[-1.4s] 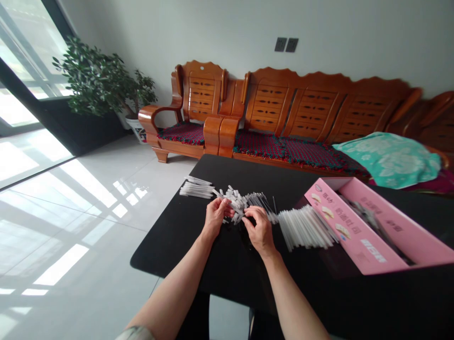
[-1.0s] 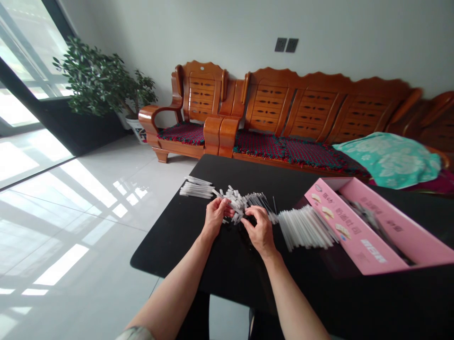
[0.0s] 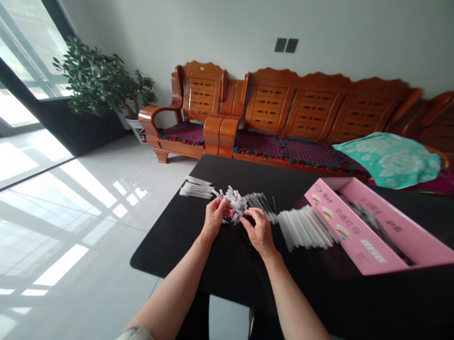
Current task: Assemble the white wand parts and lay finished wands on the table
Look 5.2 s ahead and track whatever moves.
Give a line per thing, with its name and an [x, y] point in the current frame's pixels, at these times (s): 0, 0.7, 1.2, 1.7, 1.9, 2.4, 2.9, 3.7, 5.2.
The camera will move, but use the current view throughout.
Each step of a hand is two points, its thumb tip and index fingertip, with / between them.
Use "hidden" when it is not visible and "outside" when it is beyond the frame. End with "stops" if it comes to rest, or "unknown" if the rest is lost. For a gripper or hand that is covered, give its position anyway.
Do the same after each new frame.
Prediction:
white wand tube: [222, 198] [219, 198] [222, 198] [214, 199] [217, 198] [230, 201] [234, 205] [241, 212] [240, 213]
left hand: [228, 199]/[230, 204] [224, 197]/[226, 202] [228, 199]/[229, 202] [216, 195]/[219, 198] [222, 197]/[223, 198] [233, 204]/[235, 199] [234, 206]/[237, 204] [234, 205]/[237, 206] [231, 202]/[233, 204]
right hand: [244, 217]/[243, 216] [255, 213]/[254, 214] [247, 215]/[242, 216] [277, 214]/[274, 215] [277, 215]/[273, 218] [246, 215]/[243, 213] [245, 217]/[241, 215] [246, 216]/[241, 222] [244, 217]/[241, 227]

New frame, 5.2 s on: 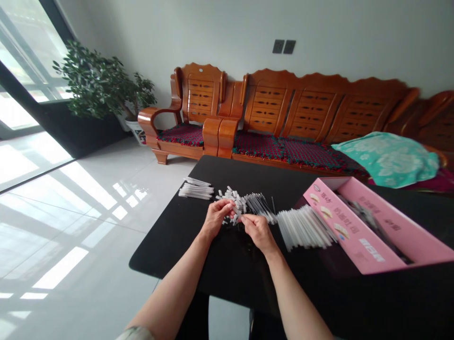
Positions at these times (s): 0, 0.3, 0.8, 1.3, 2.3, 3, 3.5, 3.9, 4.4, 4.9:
white wand tube: [239, 213] [254, 209] [315, 221] hidden hidden hidden hidden hidden hidden hidden
white wand tube: hidden hidden hidden [197, 197] [194, 198] [223, 200] stops
left hand: [230, 202]/[231, 204] [222, 197]/[222, 198] [227, 205]/[227, 204] [206, 200]/[209, 195] [204, 202]/[207, 199] [231, 203]/[233, 204] [226, 199]/[229, 203] stops
right hand: [243, 218]/[240, 227] [257, 213]/[254, 210] [315, 220]/[314, 218] [286, 213]/[283, 211] [284, 213]/[281, 212] [252, 215]/[246, 211] [248, 217]/[241, 216] [244, 217]/[241, 216] stops

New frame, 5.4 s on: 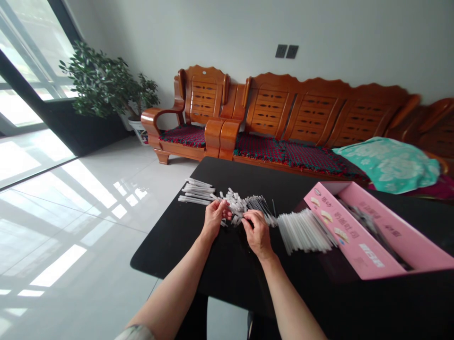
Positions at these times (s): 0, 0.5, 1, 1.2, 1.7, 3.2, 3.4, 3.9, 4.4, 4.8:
white wand tube: [221, 200] [217, 199] [221, 200] [213, 200] [216, 200] [258, 212] [270, 212] [315, 221] [317, 223] [317, 224]
left hand: [227, 200]/[228, 205] [224, 199]/[226, 204] [227, 200]/[228, 205] [215, 196]/[218, 199] [222, 198]/[223, 201] [221, 198]/[223, 200] [228, 204]/[228, 202] [229, 208]/[229, 205] [227, 207]/[227, 205] [224, 205]/[225, 203]
right hand: [245, 219]/[243, 218] [249, 217]/[248, 219] [247, 217]/[243, 215] [255, 216]/[250, 216] [270, 215]/[267, 216] [259, 215]/[256, 211] [272, 213]/[269, 210] [311, 224]/[311, 221] [313, 225]/[312, 221] [311, 227]/[308, 225]

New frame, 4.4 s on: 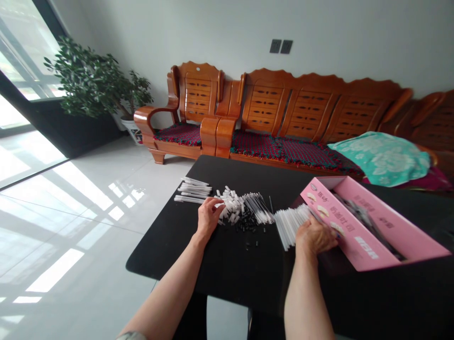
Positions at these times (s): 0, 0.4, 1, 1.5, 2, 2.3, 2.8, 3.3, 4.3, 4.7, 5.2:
white wand tube: hidden hidden [191, 200] [187, 207] [218, 206] [222, 206] [219, 199] stops
left hand: [225, 205]/[225, 204] [221, 203]/[222, 202] [197, 203]/[201, 199] [202, 204]/[203, 204] [236, 211]/[239, 210] [232, 207]/[232, 206] [225, 199]/[227, 204] stops
right hand: [310, 221]/[309, 216] [309, 223]/[306, 220] [286, 213]/[282, 210] [285, 213]/[282, 211] [248, 215]/[243, 210] [251, 214]/[245, 211] [247, 216]/[241, 214] [243, 217]/[242, 219] stops

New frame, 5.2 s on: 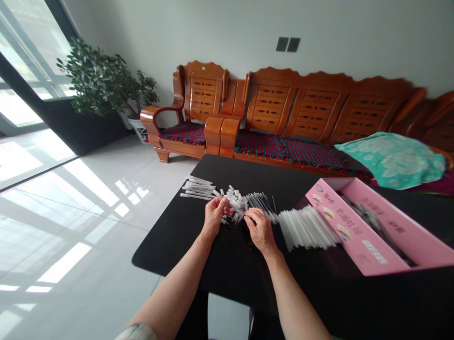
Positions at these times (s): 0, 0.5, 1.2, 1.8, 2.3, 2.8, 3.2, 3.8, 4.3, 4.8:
white wand tube: [223, 198] [223, 198] [221, 197] [215, 197] [232, 207] [240, 213] [239, 213] [239, 212] [289, 209] [318, 219]
left hand: [228, 198]/[228, 204] [229, 198]/[228, 205] [226, 197]/[227, 204] [220, 195]/[221, 199] [239, 208]/[241, 208] [236, 206]/[238, 206] [234, 204]/[236, 206] [228, 199]/[230, 203] [233, 206]/[231, 204] [230, 206]/[229, 204]
right hand: [246, 216]/[244, 217] [245, 217]/[245, 218] [247, 216]/[244, 215] [277, 214]/[274, 219] [246, 216]/[243, 211] [244, 218]/[237, 225] [242, 217]/[241, 226] [244, 218]/[242, 224] [290, 212]/[289, 210] [313, 220]/[313, 218]

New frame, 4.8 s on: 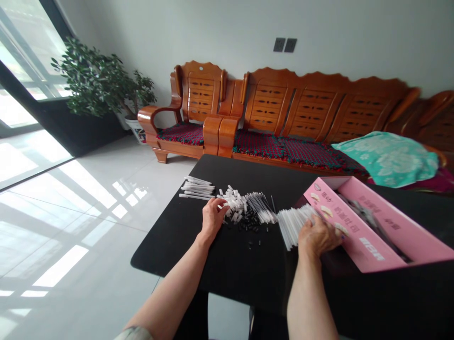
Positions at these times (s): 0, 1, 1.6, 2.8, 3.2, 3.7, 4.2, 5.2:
white wand tube: hidden [190, 207] [226, 206] [222, 199] stops
left hand: [229, 206]/[228, 204] [208, 200]/[209, 201] [242, 210]/[243, 208] [229, 198]/[230, 205] stops
right hand: [311, 219]/[311, 217] [288, 212]/[287, 209] [252, 213]/[248, 215] [245, 216]/[242, 216] [244, 216]/[243, 215] [245, 216]/[244, 216] [244, 215]/[243, 214] [246, 217]/[246, 217]

